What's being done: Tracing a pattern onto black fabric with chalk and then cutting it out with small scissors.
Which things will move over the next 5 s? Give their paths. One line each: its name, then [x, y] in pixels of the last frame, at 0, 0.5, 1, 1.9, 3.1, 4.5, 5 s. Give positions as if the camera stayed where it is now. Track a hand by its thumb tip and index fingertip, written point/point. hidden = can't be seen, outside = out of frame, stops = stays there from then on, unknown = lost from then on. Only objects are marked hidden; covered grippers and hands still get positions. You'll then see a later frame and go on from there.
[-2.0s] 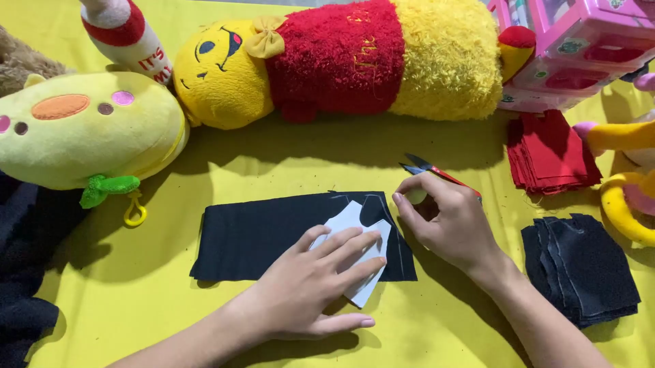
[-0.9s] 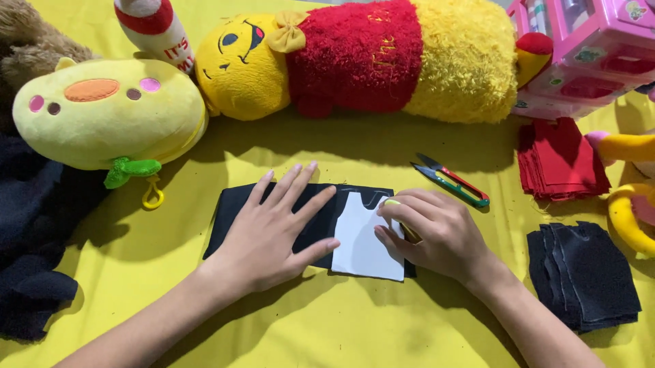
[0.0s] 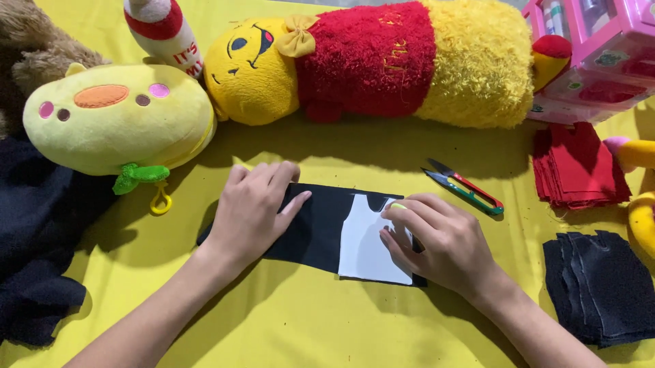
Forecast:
black fabric strip: [315, 230] [291, 221] stops
round pale yellow tailor's chalk: [398, 206] [411, 203] [414, 206] [416, 203] [425, 209] [360, 190] [366, 189]
left hand: [305, 196]/[292, 181] [363, 280]/[372, 233] [363, 276]/[376, 231] [366, 273]/[379, 233] [364, 275]/[384, 241] [420, 291]/[385, 248] [419, 294]/[389, 244]
right hand: [388, 234]/[384, 221] [393, 229]/[398, 217] [395, 231]/[401, 218] [400, 228]/[404, 215] [410, 216]/[406, 206] [376, 197]/[360, 185] [377, 192]/[368, 182]

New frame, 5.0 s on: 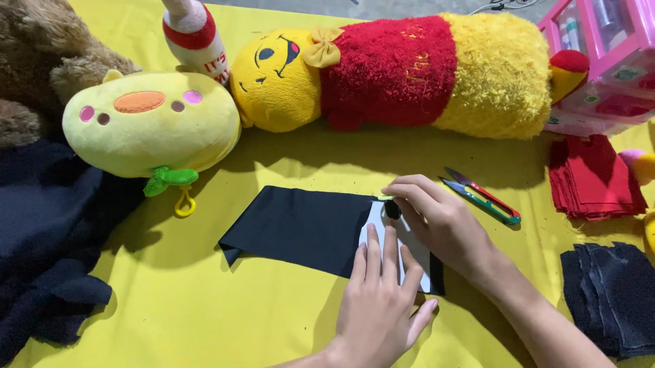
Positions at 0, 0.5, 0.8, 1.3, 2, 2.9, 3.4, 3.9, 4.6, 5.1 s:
round pale yellow tailor's chalk: [386, 197] [391, 195] [391, 195] [393, 193] [399, 192] hidden hidden [359, 232] [360, 245] [404, 218]
left hand: [437, 303]/[406, 252] [437, 300]/[406, 251] [436, 300]/[406, 252] [435, 300]/[407, 249] [433, 297]/[406, 247] [432, 301]/[409, 247] [433, 299]/[421, 242] [436, 301]/[416, 251] [399, 303]/[403, 272] [420, 301]/[412, 262]
right hand: [397, 201]/[388, 191] [399, 200]/[392, 191] [401, 200]/[393, 191] [404, 200]/[395, 189] [407, 199]/[396, 189] [392, 217]/[376, 216] [384, 258]/[350, 240] [381, 240]/[357, 231] [376, 266]/[383, 269] [347, 302]/[350, 295]

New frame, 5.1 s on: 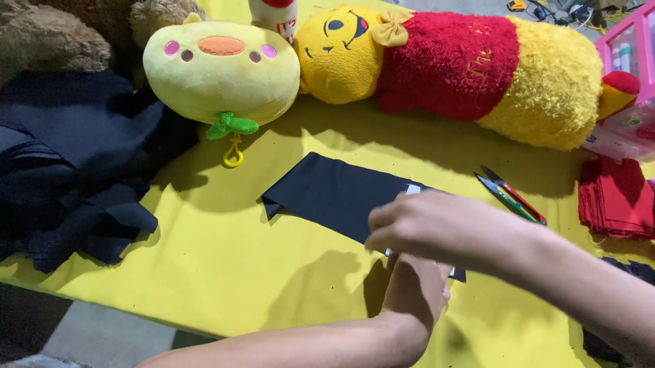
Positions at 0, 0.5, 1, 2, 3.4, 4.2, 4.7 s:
black fabric strip: [348, 202] [348, 202] [348, 202] [396, 234] [392, 242] [374, 256] [374, 256]
white vest-shaped pattern template: [412, 191] [432, 228] [416, 158] [394, 136] [421, 173] [434, 193] [425, 159]
round pale yellow tailor's chalk: [441, 202] [490, 182] [475, 190] [483, 201] [483, 201] hidden hidden
red and green thread snips: [512, 197] [512, 197] [512, 197] [503, 192] [475, 237] [498, 203] [473, 208]
left hand: [440, 283]/[438, 246] [433, 228]/[424, 177] [398, 160]/[381, 137] [415, 206]/[406, 181] [427, 203]/[430, 182] [419, 225]/[428, 185] [417, 225]/[423, 171]
right hand: [384, 265]/[389, 259] [491, 181]/[490, 171] [477, 188]/[473, 177] [512, 209]/[517, 189] [456, 262]/[447, 237] [479, 207]/[485, 199] [461, 210]/[466, 204]

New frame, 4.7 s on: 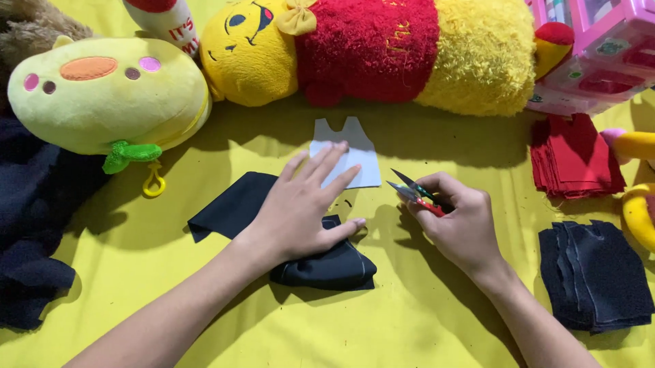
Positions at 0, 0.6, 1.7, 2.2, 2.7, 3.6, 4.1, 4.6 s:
black fabric strip: [317, 266] [317, 266] [317, 266] [303, 269] [299, 242] [325, 261] [321, 253] [322, 255]
white vest-shaped pattern template: [348, 155] [354, 161] [389, 175] [435, 157] stops
round pale yellow tailor's chalk: hidden hidden [394, 172] [459, 147] stops
red and green thread snips: [421, 195] [426, 190] [398, 214] [441, 194] [416, 198] [444, 214] [424, 209] [398, 219]
left hand: [360, 225]/[359, 166] [363, 223]/[364, 172] [354, 319]/[347, 254] [352, 242]/[347, 239] [331, 178]/[326, 183] [371, 219]/[375, 206] [368, 214]/[372, 194] [368, 221]/[372, 192]
right hand: [406, 199]/[409, 193] [422, 195]/[420, 185] [393, 214]/[391, 201] [433, 183]/[417, 181] [413, 197]/[406, 185] [387, 219]/[427, 234] [393, 219]/[394, 238] [412, 219]/[376, 227]

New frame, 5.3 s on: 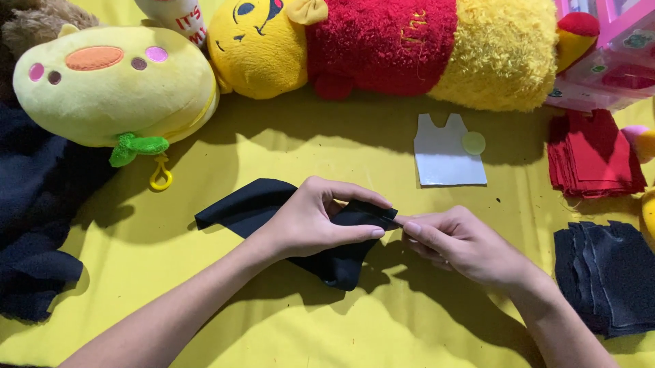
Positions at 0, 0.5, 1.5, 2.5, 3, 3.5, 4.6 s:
right hand: [406, 224]/[419, 260] [407, 223]/[417, 259] [405, 232]/[418, 266] [401, 229]/[414, 263] [400, 229]/[417, 263] [399, 229]/[418, 263] [400, 231]/[405, 266]

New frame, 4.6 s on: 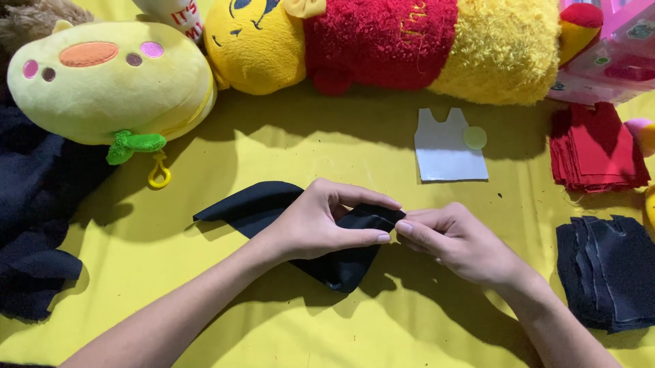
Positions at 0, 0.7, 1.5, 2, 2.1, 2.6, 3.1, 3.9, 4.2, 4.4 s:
black fabric strip: [327, 266] [328, 266] [328, 251] [330, 267] [331, 269] [326, 262] [323, 248] [323, 256] stops
red and green thread snips: [401, 221] [398, 222] [401, 203] [425, 210] [426, 209] [431, 185] [402, 209] [400, 215] stops
left hand: [390, 235]/[400, 199] [390, 239]/[402, 203] [361, 210]/[372, 208] [374, 224]/[393, 219] [383, 233]/[399, 229] [382, 221]/[395, 200] [376, 207]/[383, 186] [378, 225]/[386, 192] [375, 228]/[384, 197] [374, 228]/[386, 198]
right hand: [400, 228]/[406, 262] [402, 226]/[401, 258] [413, 212]/[388, 219] [399, 224]/[392, 221] [401, 221]/[397, 220] [421, 203]/[405, 192] [417, 215]/[390, 207] [411, 219]/[385, 223] stops

